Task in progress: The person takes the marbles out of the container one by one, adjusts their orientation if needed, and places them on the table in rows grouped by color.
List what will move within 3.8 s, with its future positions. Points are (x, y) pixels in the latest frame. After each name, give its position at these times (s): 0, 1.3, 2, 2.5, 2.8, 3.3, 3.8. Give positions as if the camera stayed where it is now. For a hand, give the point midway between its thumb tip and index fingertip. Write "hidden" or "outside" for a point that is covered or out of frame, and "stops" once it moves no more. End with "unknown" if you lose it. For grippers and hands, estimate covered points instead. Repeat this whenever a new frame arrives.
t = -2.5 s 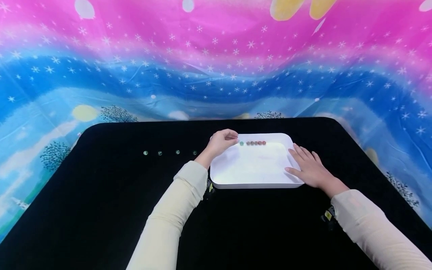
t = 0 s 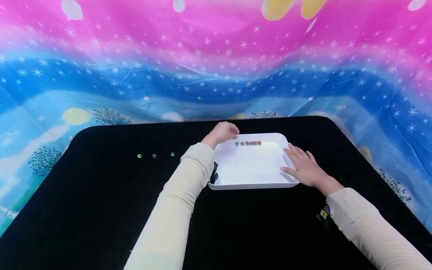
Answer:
left hand: (240, 135) (238, 143) (235, 143) (235, 144) (235, 143) (236, 143) (237, 140)

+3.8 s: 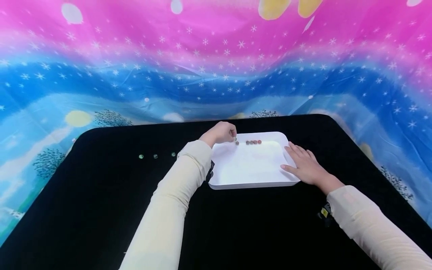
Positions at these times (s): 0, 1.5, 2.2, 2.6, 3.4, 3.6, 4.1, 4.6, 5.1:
green glass marble: (235, 139) (216, 143) (192, 145) (179, 148) (157, 151) (151, 152) (137, 154) (127, 156) (124, 156)
left hand: (236, 139) (218, 145) (194, 146) (181, 149) (158, 152) (152, 152) (138, 154) (128, 156) (125, 156)

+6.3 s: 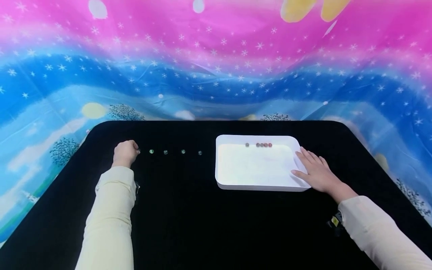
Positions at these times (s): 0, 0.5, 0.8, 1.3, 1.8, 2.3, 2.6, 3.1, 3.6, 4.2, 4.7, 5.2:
left hand: (138, 150) (137, 150) (136, 150) (139, 142) (157, 138) (177, 136) (189, 135) (204, 136) (218, 138) (233, 140) (240, 141) (246, 141)

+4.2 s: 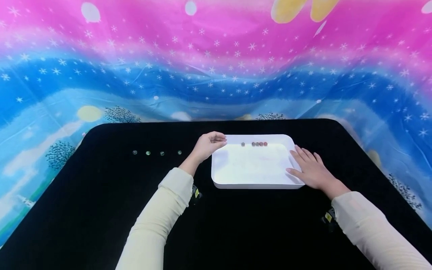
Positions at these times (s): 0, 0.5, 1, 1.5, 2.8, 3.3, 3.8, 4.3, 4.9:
left hand: (228, 140) (235, 141) (242, 141) (248, 141) (246, 143) (246, 144) stops

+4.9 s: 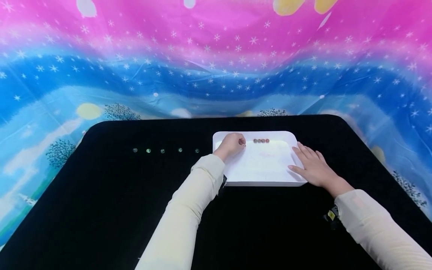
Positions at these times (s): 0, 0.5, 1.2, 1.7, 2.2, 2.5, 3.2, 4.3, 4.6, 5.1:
red glass marble: (244, 145) (245, 147) (243, 150) (232, 154) (216, 153) (210, 153) (201, 156) (196, 163) stops
left hand: (247, 145) (248, 148) (247, 151) (236, 155) (219, 154) (214, 153) (204, 157) (199, 164) stops

